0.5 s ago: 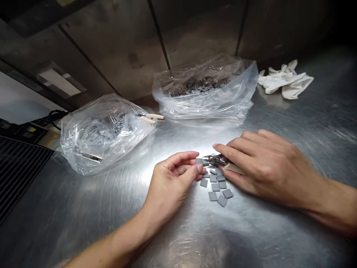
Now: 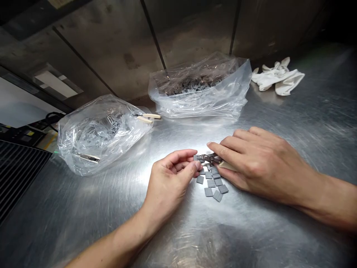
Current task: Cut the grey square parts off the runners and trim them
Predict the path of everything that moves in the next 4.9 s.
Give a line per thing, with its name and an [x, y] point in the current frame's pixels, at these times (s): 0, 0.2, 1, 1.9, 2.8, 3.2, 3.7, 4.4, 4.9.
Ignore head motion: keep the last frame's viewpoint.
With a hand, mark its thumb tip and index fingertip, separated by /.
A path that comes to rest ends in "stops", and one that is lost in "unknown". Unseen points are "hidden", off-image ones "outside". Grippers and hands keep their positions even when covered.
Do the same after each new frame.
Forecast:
right hand: [218, 160]/[212, 150] [220, 161]/[214, 153] [220, 164]/[214, 156] [218, 163]/[212, 156] [218, 168]/[212, 158] [220, 165]/[215, 161] [221, 168]/[218, 165] [221, 165]/[222, 167] [227, 161]/[226, 164]

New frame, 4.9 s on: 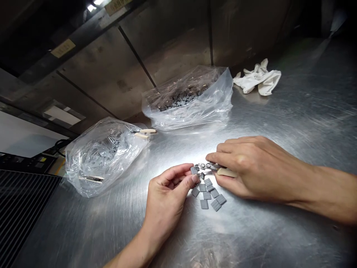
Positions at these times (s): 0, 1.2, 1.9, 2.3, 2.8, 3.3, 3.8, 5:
left hand: [200, 174]/[195, 166] [190, 167]/[188, 163] [195, 172]/[190, 166] stops
right hand: [219, 167]/[220, 170] [215, 169]/[207, 165] [214, 172]/[214, 171] [214, 175]/[217, 173] [215, 173]/[217, 171] [217, 173]/[219, 173] stops

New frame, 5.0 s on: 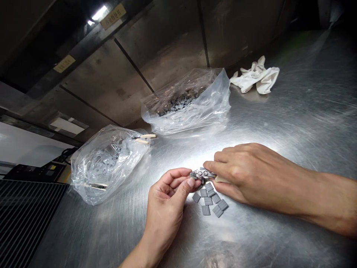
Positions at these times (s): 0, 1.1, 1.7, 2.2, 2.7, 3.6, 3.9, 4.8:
cream-handled flush cutters: [213, 176] [213, 176] [215, 165] [214, 176] [212, 176] [212, 163] [216, 158] [210, 164]
grey square plastic part: [193, 176] [193, 176] [194, 175] [194, 176] [194, 176] [195, 176] [186, 174] [174, 174]
left hand: [196, 177]/[192, 173] [196, 177]/[193, 173] [196, 177]/[191, 173] [197, 178]/[192, 173] [198, 178]/[192, 174] [197, 178]/[192, 174] [188, 173]/[188, 167] [174, 175]/[173, 168]
right hand: [215, 176]/[218, 178] [215, 176]/[219, 179] [219, 165]/[223, 169] [217, 178]/[220, 178] [215, 178]/[219, 179] [215, 165]/[217, 168] [221, 160]/[212, 159] [207, 170]/[199, 168]

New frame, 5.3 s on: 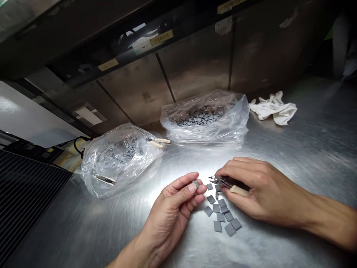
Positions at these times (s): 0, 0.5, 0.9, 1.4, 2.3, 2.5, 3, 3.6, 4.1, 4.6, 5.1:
cream-handled flush cutters: [228, 185] [222, 192] [221, 192] [221, 192] [222, 193] [222, 193] [230, 172] [221, 182] [230, 174] [233, 187] [232, 191]
grey square plastic part: [196, 184] [198, 185] [202, 187] [204, 187] [205, 188] [205, 188] [203, 188] [199, 193] [217, 191] [211, 187] [211, 187]
left hand: [197, 186]/[196, 174] [199, 186]/[195, 182] [209, 190]/[204, 182] [211, 190]/[206, 184] [212, 192]/[208, 186] [213, 192]/[208, 186] [207, 188]/[203, 179] [202, 189]/[206, 188] [213, 189]/[218, 189] [210, 191]/[212, 182] [214, 192]/[212, 182]
right hand: [228, 186]/[217, 183] [223, 190]/[217, 188] [224, 190]/[222, 194] [226, 191]/[225, 197] [225, 193]/[224, 197] [225, 193]/[224, 196] [232, 176]/[228, 178] [227, 188]/[224, 190] [222, 191]/[222, 189] [236, 186]/[228, 189] [234, 189]/[233, 193]

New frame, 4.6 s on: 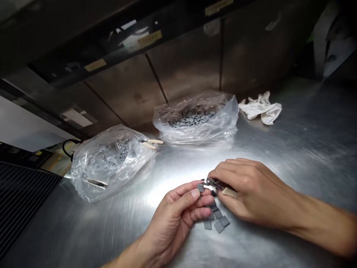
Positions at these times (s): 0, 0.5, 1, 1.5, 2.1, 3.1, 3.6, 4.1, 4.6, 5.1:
cream-handled flush cutters: [221, 187] [220, 191] [220, 191] [220, 192] [221, 192] [207, 182] [207, 184] [211, 185] [215, 185] [212, 188]
grey square plastic part: [200, 188] [200, 189] [201, 190] [202, 190] [202, 190] [184, 181] [184, 182] [187, 184] [190, 184] [195, 188]
left hand: [200, 192]/[202, 183] [202, 193]/[201, 183] [204, 195]/[203, 185] [205, 196]/[205, 187] [205, 195]/[206, 187] [184, 183]/[186, 177] [184, 182]/[186, 181] [186, 183]/[188, 176] [188, 182]/[196, 182] [196, 186]/[200, 187]
right hand: [224, 186]/[217, 189] [222, 189]/[221, 193] [223, 190]/[222, 194] [225, 194]/[223, 197] [223, 193]/[224, 198] [210, 186]/[206, 190] [207, 189]/[202, 189] [210, 189]/[205, 188] [214, 186]/[209, 185] [215, 187]/[214, 191]

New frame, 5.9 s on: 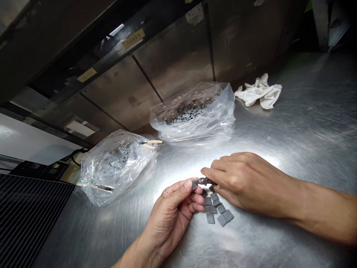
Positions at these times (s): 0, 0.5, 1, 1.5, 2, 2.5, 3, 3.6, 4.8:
right hand: [215, 180]/[215, 185] [215, 180]/[215, 185] [216, 175]/[216, 183] [216, 186]/[215, 186] [216, 182]/[216, 186] [219, 183]/[218, 186] [214, 190]/[213, 190] [217, 182]/[217, 187] [216, 186]/[215, 190]

